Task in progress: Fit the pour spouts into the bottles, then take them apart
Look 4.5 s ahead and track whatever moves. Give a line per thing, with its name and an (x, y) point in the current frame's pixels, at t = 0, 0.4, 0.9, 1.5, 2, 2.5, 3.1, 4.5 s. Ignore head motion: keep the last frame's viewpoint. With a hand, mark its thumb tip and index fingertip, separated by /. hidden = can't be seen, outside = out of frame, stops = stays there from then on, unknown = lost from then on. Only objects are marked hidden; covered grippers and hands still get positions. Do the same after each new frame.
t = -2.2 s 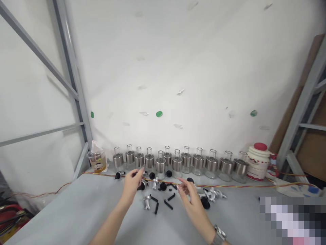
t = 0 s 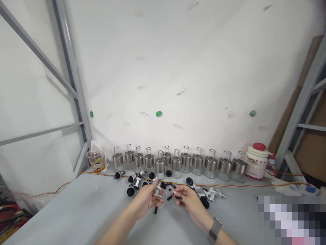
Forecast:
silver pour spout body: (157, 189) (163, 195) (160, 194) (165, 202) (167, 202) (166, 202) (168, 207) (162, 188)
black spout lever: (178, 197) (176, 192) (172, 195) (172, 197) (172, 198) (172, 199) (175, 202) (160, 178)
left hand: (158, 179)/(163, 190) (170, 191)/(168, 195) (173, 201)/(164, 196) (179, 211)/(168, 203) (175, 201)/(170, 205) (175, 202)/(170, 206) (171, 195)/(172, 207) (161, 181)/(166, 184)
right hand: (174, 190)/(177, 192) (176, 188)/(178, 187) (174, 191)/(172, 190) (177, 191)/(179, 200) (175, 194)/(179, 206) (176, 195)/(178, 207) (175, 195)/(176, 207) (177, 194)/(172, 195)

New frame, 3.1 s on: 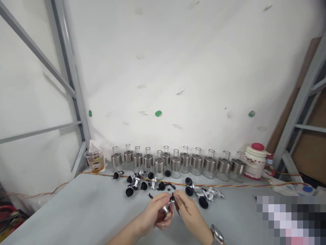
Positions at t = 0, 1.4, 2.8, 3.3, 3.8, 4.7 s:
silver pour spout body: (167, 208) (161, 188) (165, 196) (169, 201) (165, 198) (157, 192)
black spout lever: (175, 203) (159, 178) (172, 200) (174, 201) hidden hidden
left hand: (170, 195)/(171, 207) (160, 181)/(165, 184) (164, 185)/(170, 198) (169, 189)/(175, 202) (165, 186)/(169, 195) (159, 180)/(161, 185)
right hand: (174, 195)/(176, 208) (176, 194)/(171, 195) (177, 187)/(175, 185) (174, 190)/(172, 190) (171, 195)/(168, 191) (200, 196)/(198, 195)

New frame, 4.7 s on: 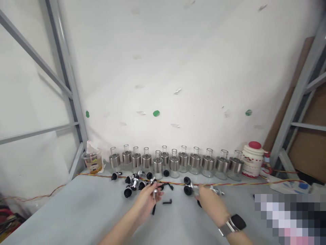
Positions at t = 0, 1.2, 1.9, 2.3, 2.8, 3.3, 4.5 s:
silver pour spout body: (155, 193) (162, 194) (158, 191) (154, 191) (145, 192) (137, 194) (137, 194)
black ribbed stopper: (200, 203) (165, 196) (159, 189) (155, 187) (147, 193) (139, 197) (139, 197)
left hand: (157, 180)/(159, 185) (173, 201)/(170, 188) (165, 189)/(165, 190) (161, 188)/(159, 186) (149, 190)/(145, 177) outside/(202, 218) outside/(212, 231)
right hand: (198, 196)/(197, 195) (173, 203)/(166, 195) (180, 197)/(175, 183) (177, 199)/(169, 196) (181, 194)/(175, 192) (166, 200)/(163, 205) (166, 202)/(164, 204)

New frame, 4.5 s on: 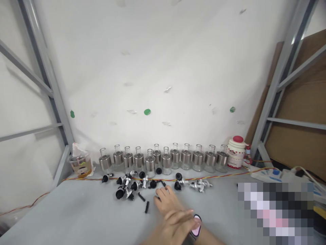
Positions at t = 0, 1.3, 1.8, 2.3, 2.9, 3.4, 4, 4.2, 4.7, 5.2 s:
left hand: (192, 243)/(201, 222) (190, 239)/(200, 230) (193, 243)/(205, 236) (187, 244)/(190, 208) outside/(198, 219) (186, 236)/(192, 211) (187, 238)/(193, 213) (189, 239)/(195, 214) (150, 186)/(154, 176) (153, 187)/(156, 185)
right hand: (158, 200)/(157, 202) (157, 203)/(156, 203) (157, 203)/(156, 202) (156, 203)/(154, 203) (156, 204)/(154, 203) (156, 202)/(153, 202) (156, 202)/(154, 202) (156, 203)/(153, 203) (184, 178)/(180, 176) unknown

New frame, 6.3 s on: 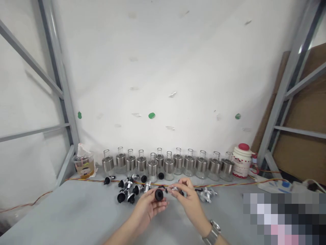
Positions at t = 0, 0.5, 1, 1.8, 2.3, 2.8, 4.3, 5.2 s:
black ribbed stopper: (159, 195) (159, 195) (149, 188) (162, 191) (166, 199) (164, 191) (164, 198) (165, 200)
silver pour spout body: (174, 189) (165, 196) (152, 185) (162, 197) (164, 207) (165, 202) (166, 209) (166, 212)
left hand: (158, 191)/(162, 190) (159, 191)/(161, 190) (152, 183)/(153, 181) (161, 193)/(165, 189) (163, 197)/(168, 198) (161, 197)/(163, 184) (164, 206)/(164, 203) (164, 208)/(165, 206)
right hand: (171, 189)/(171, 188) (167, 194)/(167, 195) (164, 209)/(160, 198) (163, 204)/(164, 188) (167, 203)/(164, 205) (167, 199)/(169, 208) (167, 206)/(163, 195) (168, 207)/(163, 201)

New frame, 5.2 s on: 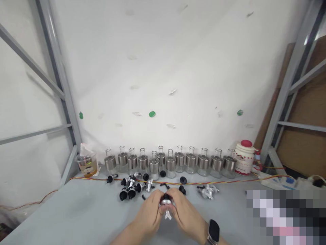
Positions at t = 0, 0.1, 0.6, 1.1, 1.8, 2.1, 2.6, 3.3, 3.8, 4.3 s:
black ribbed stopper: (166, 197) (166, 199) (166, 204) hidden hidden hidden hidden hidden hidden (168, 212)
silver pour spout body: (167, 208) (167, 211) (168, 216) (167, 202) (153, 184) (153, 186) (156, 188) (160, 193) (167, 201) (167, 202)
small black spout cap: hidden hidden hidden hidden hidden (179, 192) (178, 193) (177, 188) (172, 192) (170, 194)
left hand: (166, 205)/(167, 203) (167, 208)/(167, 204) (167, 211)/(169, 211) (161, 195)/(167, 210) (157, 186)/(153, 180) (158, 187)/(153, 182) (161, 190)/(160, 186) (166, 196)/(165, 192) (173, 205)/(171, 202) (171, 205)/(170, 203)
right hand: (169, 204)/(164, 198) (168, 207)/(164, 201) (171, 211)/(165, 208) (169, 196)/(166, 206) (184, 186)/(183, 183) (180, 194)/(176, 191) (183, 196)/(175, 193) (179, 187)/(178, 183) (174, 191)/(174, 186) (172, 193)/(172, 188)

